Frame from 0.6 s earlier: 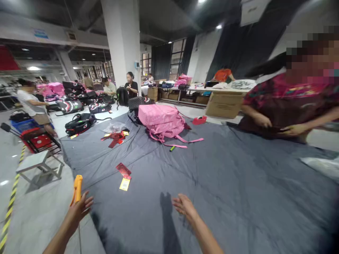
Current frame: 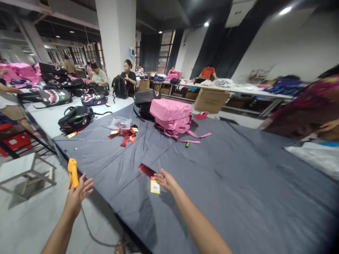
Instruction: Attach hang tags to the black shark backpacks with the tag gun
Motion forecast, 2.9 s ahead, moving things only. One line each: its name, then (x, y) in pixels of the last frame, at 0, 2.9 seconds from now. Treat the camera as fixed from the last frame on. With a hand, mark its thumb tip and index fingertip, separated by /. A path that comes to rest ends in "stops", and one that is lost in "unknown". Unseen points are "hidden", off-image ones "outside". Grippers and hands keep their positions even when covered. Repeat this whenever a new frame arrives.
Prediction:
yellow gun tool with metal nozzle: (73, 172) (114, 140)
left hand: (85, 179)/(84, 175) (107, 156)/(115, 147)
right hand: (161, 169)/(159, 171) (107, 143)/(111, 145)

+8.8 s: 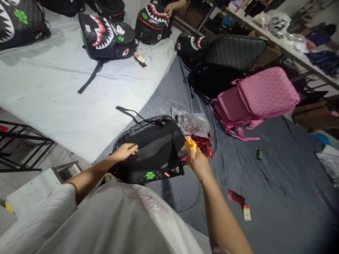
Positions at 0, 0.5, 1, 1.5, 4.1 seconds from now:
yellow gun tool with metal nozzle: (191, 144) (178, 142) (164, 147) (161, 143) hidden
black checkered shark backpack: (150, 150) (156, 147) stops
left hand: (137, 144)/(138, 148) (138, 144)/(140, 155) (142, 151)/(142, 159) (143, 152)/(140, 152) (157, 146)/(161, 143)
right hand: (187, 148)/(185, 151) (176, 149)/(174, 151) (167, 148)/(169, 148) (161, 147)/(164, 146) unknown

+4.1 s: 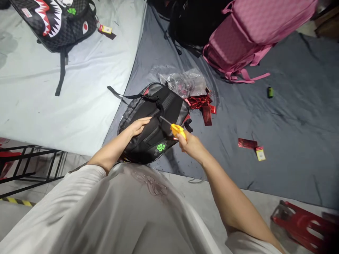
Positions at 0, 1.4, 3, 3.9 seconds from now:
yellow gun tool with metal nozzle: hidden (178, 133) outside outside
left hand: (150, 122)/(154, 118) (156, 118)/(156, 116) outside outside

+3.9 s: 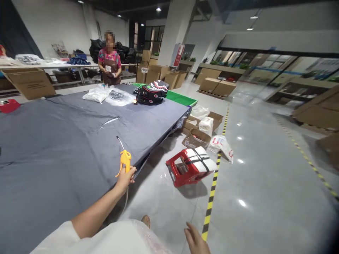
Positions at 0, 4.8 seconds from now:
yellow gun tool with metal nozzle: (125, 160) (153, 122)
left hand: (137, 167)/(133, 170) (157, 121)/(156, 124)

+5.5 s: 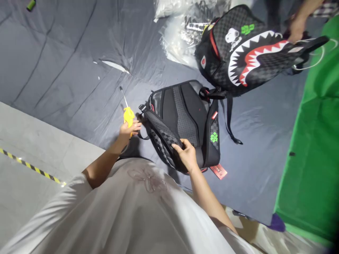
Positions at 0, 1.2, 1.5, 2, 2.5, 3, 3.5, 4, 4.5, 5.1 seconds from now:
yellow gun tool with metal nozzle: (129, 117) (144, 108) (145, 107) (148, 106) (146, 108) (147, 107) (146, 107) (145, 109) (144, 109) (151, 105)
black checkered shark backpack: (181, 127) (183, 124) (185, 124) (185, 126) (189, 130) (200, 130) (201, 131) (197, 133) (195, 131) (199, 128)
left hand: (138, 124)/(136, 123) (155, 117)/(148, 117) (156, 116)/(148, 116) (158, 115)/(151, 114) (160, 114)/(152, 115) (159, 116)/(151, 114) (158, 117)/(150, 115) (158, 119)/(150, 116) (157, 119)/(149, 116) (161, 121)/(153, 119)
right hand: (172, 143)/(175, 142) (202, 111)/(200, 109) (207, 112)/(204, 114) (227, 161)/(225, 162) (221, 106)/(221, 106) (252, 114)/(256, 108) (254, 118)/(258, 112) (246, 126)/(257, 115) (245, 132)/(252, 119) (255, 130)/(254, 120)

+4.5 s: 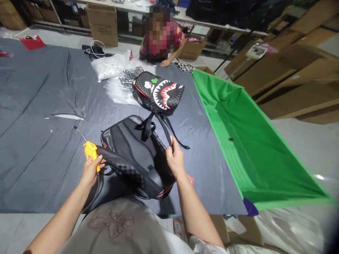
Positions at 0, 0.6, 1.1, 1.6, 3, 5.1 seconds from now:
yellow gun tool with metal nozzle: (91, 151) (93, 147) (92, 148) (91, 152) (123, 142) hidden
black checkered shark backpack: (138, 157) (138, 154) (138, 156) (135, 157) (172, 142) hidden
left hand: (104, 157)/(100, 155) (105, 158)/(101, 157) (103, 150)/(102, 150) (102, 157)/(104, 150) (131, 145)/(128, 145) outside
right hand: (166, 147)/(168, 137) (170, 144)/(169, 137) (134, 171)/(125, 162) (133, 180)/(119, 171) (167, 165)/(158, 166) unknown

